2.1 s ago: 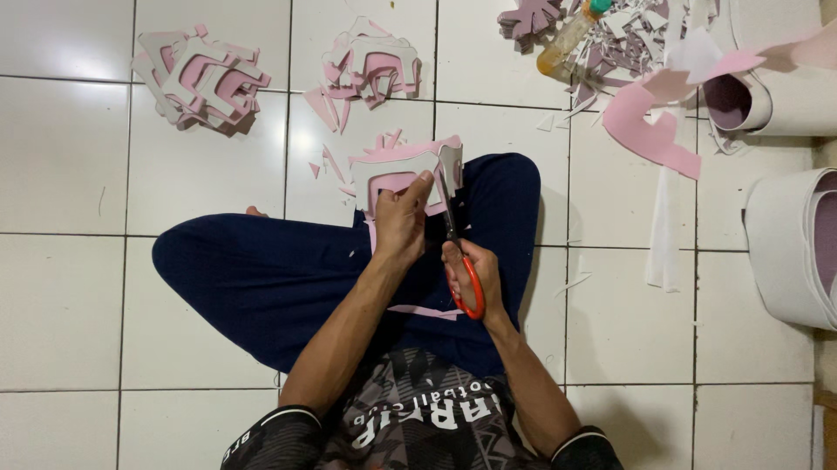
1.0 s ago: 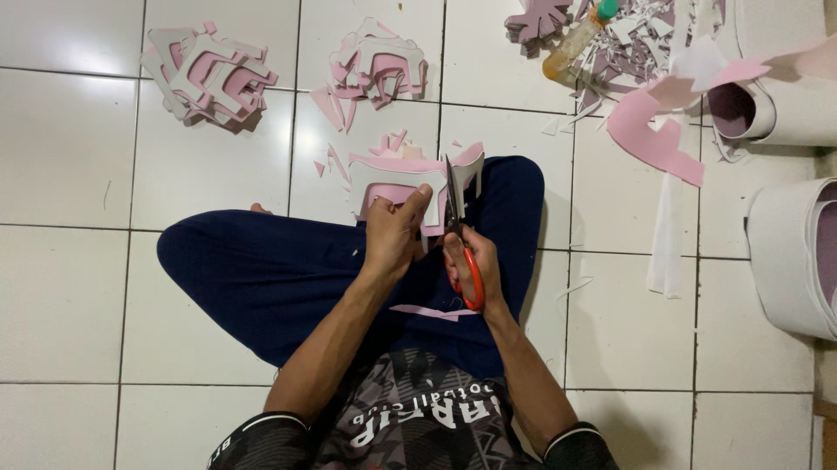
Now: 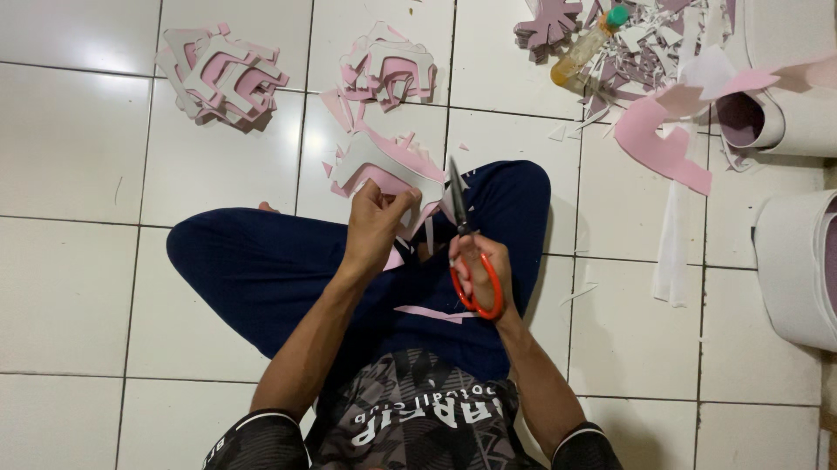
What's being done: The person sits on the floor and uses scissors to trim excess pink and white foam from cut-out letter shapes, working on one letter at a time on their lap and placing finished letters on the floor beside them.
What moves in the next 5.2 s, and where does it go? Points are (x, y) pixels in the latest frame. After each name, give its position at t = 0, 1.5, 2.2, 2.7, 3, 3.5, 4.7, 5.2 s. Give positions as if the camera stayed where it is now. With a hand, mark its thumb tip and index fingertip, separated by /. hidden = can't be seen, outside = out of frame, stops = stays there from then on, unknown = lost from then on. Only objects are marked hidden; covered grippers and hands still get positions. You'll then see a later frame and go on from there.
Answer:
red-handled scissors: (466, 238) (462, 246) (470, 245) (509, 223) (510, 224) (508, 219) (442, 233) (451, 234)
pink and white foam letter: (388, 172) (422, 208) (409, 225) (419, 68) (411, 71) stops
pink and white foam letter: hidden hidden hidden (398, 194) (398, 194) (394, 202) (350, 183) (364, 158)
left hand: (415, 190)/(405, 194) (417, 182)/(415, 159) (421, 208)/(428, 179) (389, 57)/(369, 22) (394, 120)/(377, 106) (402, 196)/(400, 174) (386, 181)/(394, 193) (393, 187)/(384, 183)
right hand: (466, 238)/(451, 256) (457, 251)/(442, 265) (471, 253)/(460, 267) (515, 217)/(492, 237) (514, 216)/(491, 235) (509, 210)/(491, 230) (440, 242)/(427, 244) (447, 243)/(439, 252)

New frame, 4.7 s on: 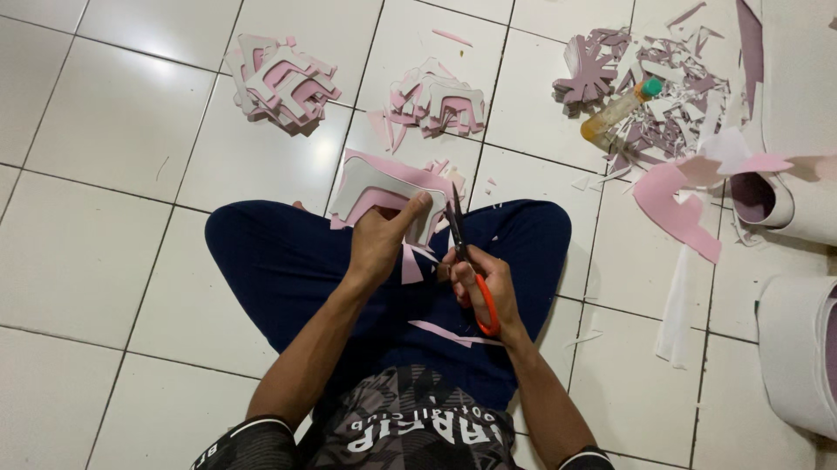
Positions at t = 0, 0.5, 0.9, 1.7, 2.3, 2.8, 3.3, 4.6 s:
red-handled scissors: (464, 256) (472, 258) (470, 264) (474, 261) (480, 262) (498, 262) (522, 263) (524, 236)
pink and white foam letter: (388, 193) (406, 173) (419, 184) (436, 214) (431, 240) (423, 241) (433, 94) (433, 94)
left hand: (421, 198)/(424, 211) (427, 204)/(417, 200) (430, 221)/(421, 208) (445, 223)/(442, 216) (443, 211)/(447, 186) (439, 215)/(446, 191) (410, 114)/(401, 110) (392, 222)/(394, 190)
right hand: (463, 263)/(447, 265) (469, 265)/(456, 275) (472, 276)/(459, 282) (471, 268)/(452, 282) (482, 271)/(462, 283) (507, 266)/(485, 285) (529, 259)/(505, 274) (524, 234)/(503, 247)

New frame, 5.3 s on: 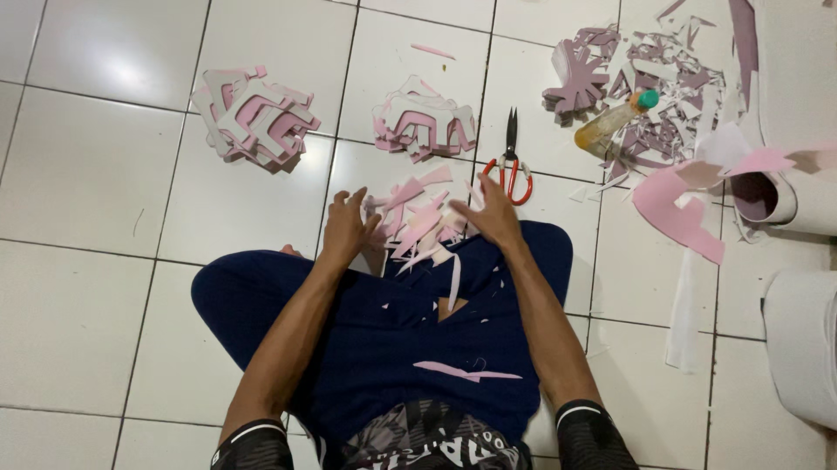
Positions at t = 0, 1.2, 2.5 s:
bunch of pink foam scraps: (418, 219) (400, 237) (653, 143)
left hand: (380, 218)/(368, 188) (379, 204)/(386, 210) (456, 301)/(458, 291)
right hand: (448, 204)/(481, 170) (400, 239)/(406, 232) (444, 309)/(462, 281)

